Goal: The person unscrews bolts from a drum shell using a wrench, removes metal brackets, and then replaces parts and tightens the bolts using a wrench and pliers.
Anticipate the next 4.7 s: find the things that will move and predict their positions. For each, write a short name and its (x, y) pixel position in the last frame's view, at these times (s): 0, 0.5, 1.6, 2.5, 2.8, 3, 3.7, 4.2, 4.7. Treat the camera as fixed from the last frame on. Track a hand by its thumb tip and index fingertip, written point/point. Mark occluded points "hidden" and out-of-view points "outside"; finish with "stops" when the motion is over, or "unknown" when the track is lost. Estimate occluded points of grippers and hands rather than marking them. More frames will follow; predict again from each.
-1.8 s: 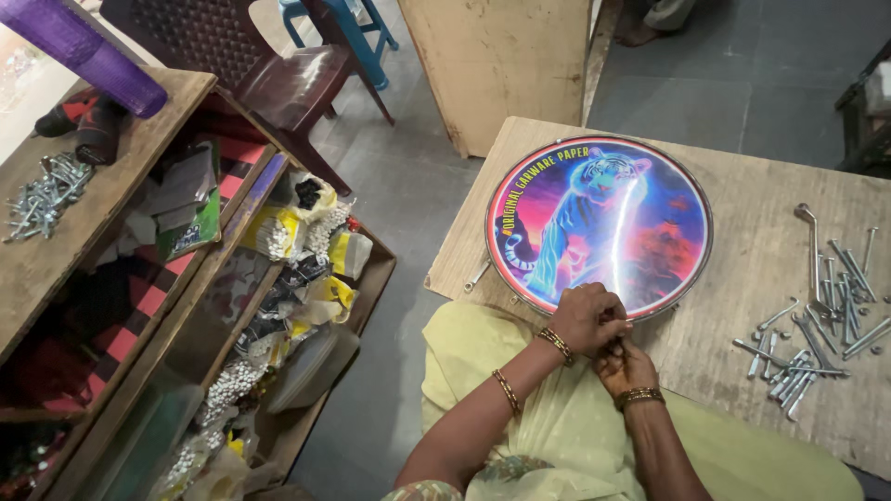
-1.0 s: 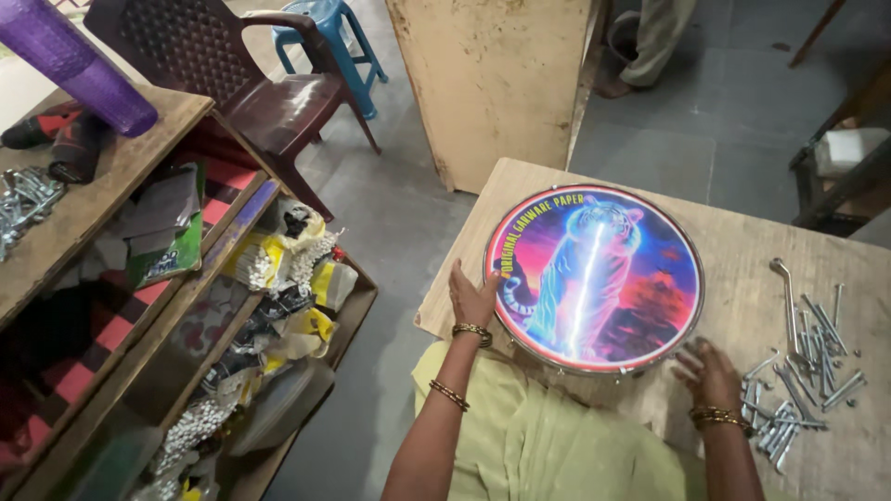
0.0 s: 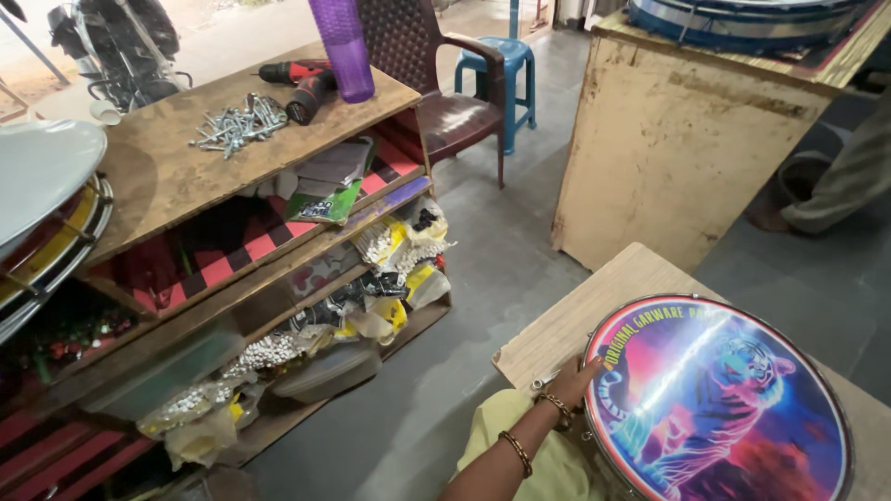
steel drum with tiger-print head: (717, 404) (697, 380) (719, 447) (713, 438) (709, 454) (722, 465) (729, 439) (723, 439) (738, 440)
left hand: (600, 359)/(602, 364) (580, 378)/(586, 385) (592, 434)/(630, 468) (595, 461)/(577, 495) (660, 416)/(655, 377) (731, 449)/(721, 386) (705, 426)/(693, 385) (696, 421)/(689, 384) (693, 426)/(690, 389)
right hand: (761, 420)/(777, 428) (754, 398)/(762, 404) (852, 427)/(854, 441) (815, 382)/(822, 386) (803, 392)/(808, 394) (798, 398)/(802, 398) outside outside outside

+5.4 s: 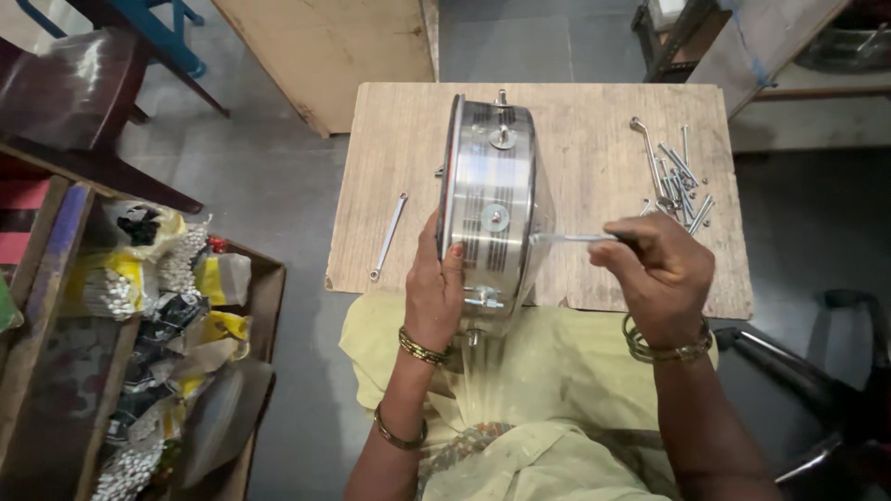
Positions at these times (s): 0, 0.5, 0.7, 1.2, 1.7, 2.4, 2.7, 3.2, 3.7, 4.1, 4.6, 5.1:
metal hook bolt: (572, 238) (524, 213) (500, 210) (530, 216) (498, 212) (483, 211) stops
right hand: (599, 242)/(611, 229) (514, 223)/(535, 205) (490, 221)/(509, 208) (559, 231)/(562, 217) (528, 227)/(533, 215) (519, 222)/(516, 218) (521, 223)/(520, 221) (516, 224)/(522, 221) (525, 224)/(531, 219) (520, 225)/(529, 209) (525, 208)/(528, 203) (520, 220)/(526, 207)

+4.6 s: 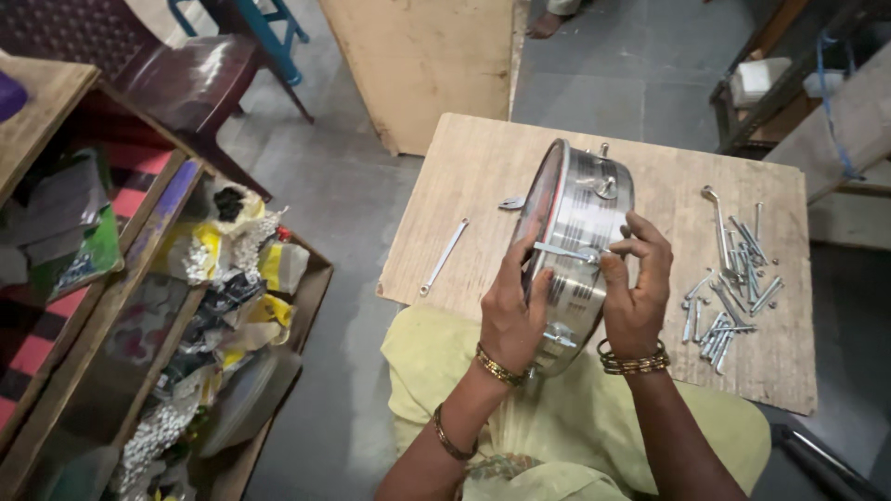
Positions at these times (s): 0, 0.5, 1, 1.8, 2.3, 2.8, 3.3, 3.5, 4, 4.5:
steel drum with tiger-print head: (575, 253) (569, 256) (570, 257) (565, 255) (566, 257) (564, 255) (546, 273) (558, 267) stops
metal hook bolt: (564, 253) (560, 254) (560, 253) (553, 253) (550, 252) (547, 250) (548, 267) stops
left hand: (545, 270)/(528, 233) (540, 272)/(523, 232) (540, 271)/(523, 230) (534, 272)/(516, 233) (533, 271)/(513, 237) (529, 270)/(509, 235) (524, 224)/(503, 188) (521, 226)/(509, 192) stops
right hand: (605, 256)/(608, 252) (599, 266)/(607, 255) (598, 262)/(600, 257) (582, 266)/(594, 252) (593, 259)/(589, 248) (585, 255)/(585, 249) (561, 273)/(567, 256) (568, 272)/(573, 259) stops

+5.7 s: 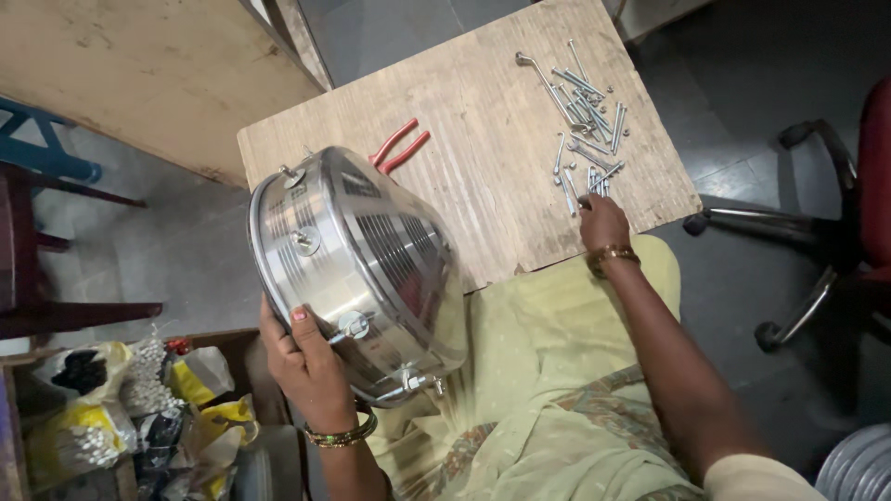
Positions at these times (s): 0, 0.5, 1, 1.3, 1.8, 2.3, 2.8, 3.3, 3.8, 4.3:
steel drum with tiger-print head: (355, 274) (357, 269) (368, 266) (368, 270) (362, 280) (352, 291) (356, 288) (357, 291) (372, 276) (375, 266)
metal hook bolt: (345, 333) (345, 336) (378, 320) (380, 320) (389, 330) (389, 340) (394, 337) (390, 340) (399, 343) (396, 347)
metal hook bolt: (568, 198) (552, 227) (535, 228) (520, 188) (305, 220) (297, 236) (315, 244) (327, 249) (337, 253) (334, 260)
left hand: (297, 309)/(272, 286) (297, 309)/(270, 286) (324, 298)/(293, 269) (327, 298)/(296, 264) (341, 303)/(305, 271) (346, 309)/(304, 274) (352, 306)/(306, 274) (342, 309)/(282, 277) (334, 284)/(291, 252) (329, 292)/(287, 263)
right hand: (581, 210)/(581, 203) (571, 204)/(569, 196) (546, 229)/(545, 230) (524, 192)/(530, 180) (315, 224)/(250, 189) (312, 236)/(265, 226) (340, 249)/(300, 234) (346, 253)/(313, 240) (394, 189)/(372, 163) (564, 168)/(566, 159)

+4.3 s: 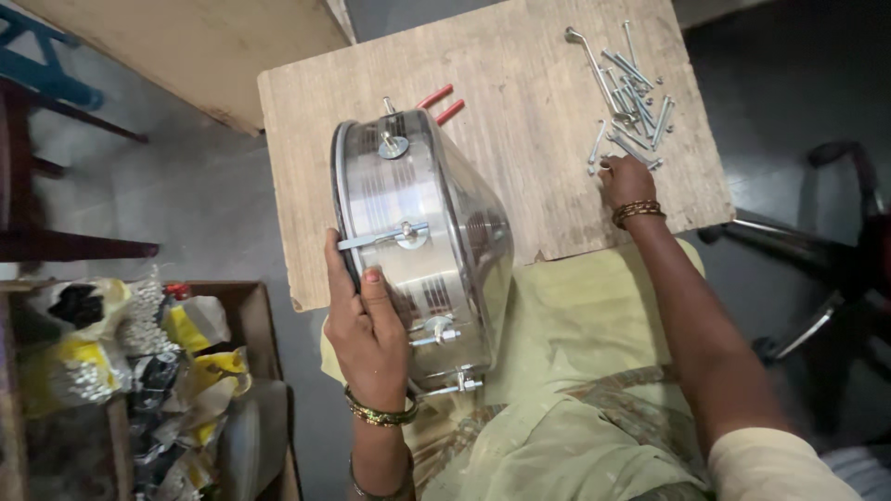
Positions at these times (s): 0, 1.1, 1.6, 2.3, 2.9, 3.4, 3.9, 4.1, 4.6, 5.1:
steel drum with tiger-print head: (419, 250) (413, 271) (400, 279) stops
metal hook bolt: (430, 338) (439, 344) (429, 350) (431, 351) (433, 355) stops
metal hook bolt: (379, 238) (391, 243) (384, 246) (384, 248) (384, 253) (389, 254) (388, 255) (380, 260) stops
small metal nut: (604, 170) (442, 227) (439, 226) (437, 227) (434, 234) (438, 234) (437, 235) stops
left hand: (369, 271)/(328, 233) (373, 280)/(335, 240) (368, 284)/(324, 246) (369, 287)/(327, 250) stops
right hand: (601, 174)/(605, 165) (451, 230)/(439, 212) (444, 231)/(438, 216) (449, 223)/(438, 216) (435, 236)/(437, 225) (441, 225)/(442, 228) (443, 233)/(438, 229) (435, 248)/(435, 226) (432, 241)/(434, 226) (431, 250)/(433, 226)

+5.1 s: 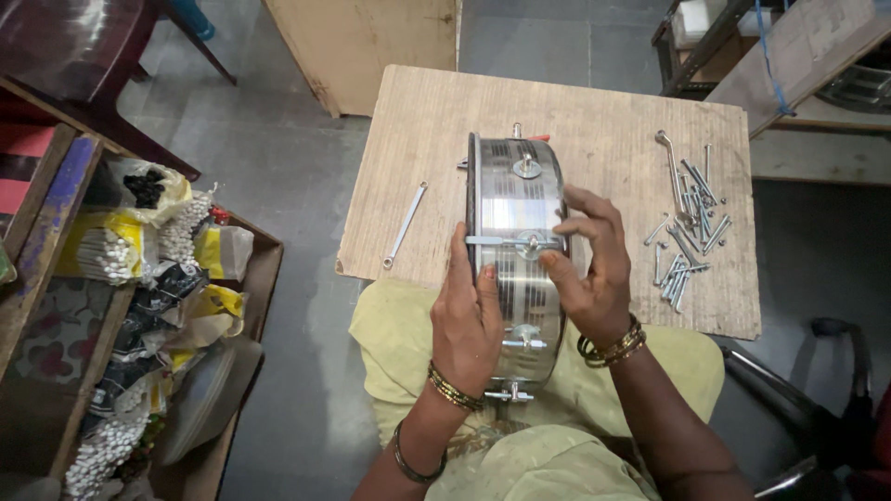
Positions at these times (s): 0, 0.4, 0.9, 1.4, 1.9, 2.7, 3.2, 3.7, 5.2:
metal hook bolt: (505, 241) (505, 241) (510, 246) (518, 256) stops
small metal nut: (551, 242) (548, 241) (551, 247) (561, 258) (559, 257) (554, 253) stops
left hand: (486, 265)/(457, 219) (485, 265)/(456, 220) (491, 272)/(462, 225) (496, 280)/(468, 230) stops
right hand: (545, 249)/(555, 229) (544, 249)/(556, 229) (553, 218)/(594, 156) (567, 231)/(619, 160) (564, 252)/(624, 173) (561, 253)/(557, 247) (553, 257)/(554, 247) (559, 268)/(567, 247) (552, 262)/(556, 245)

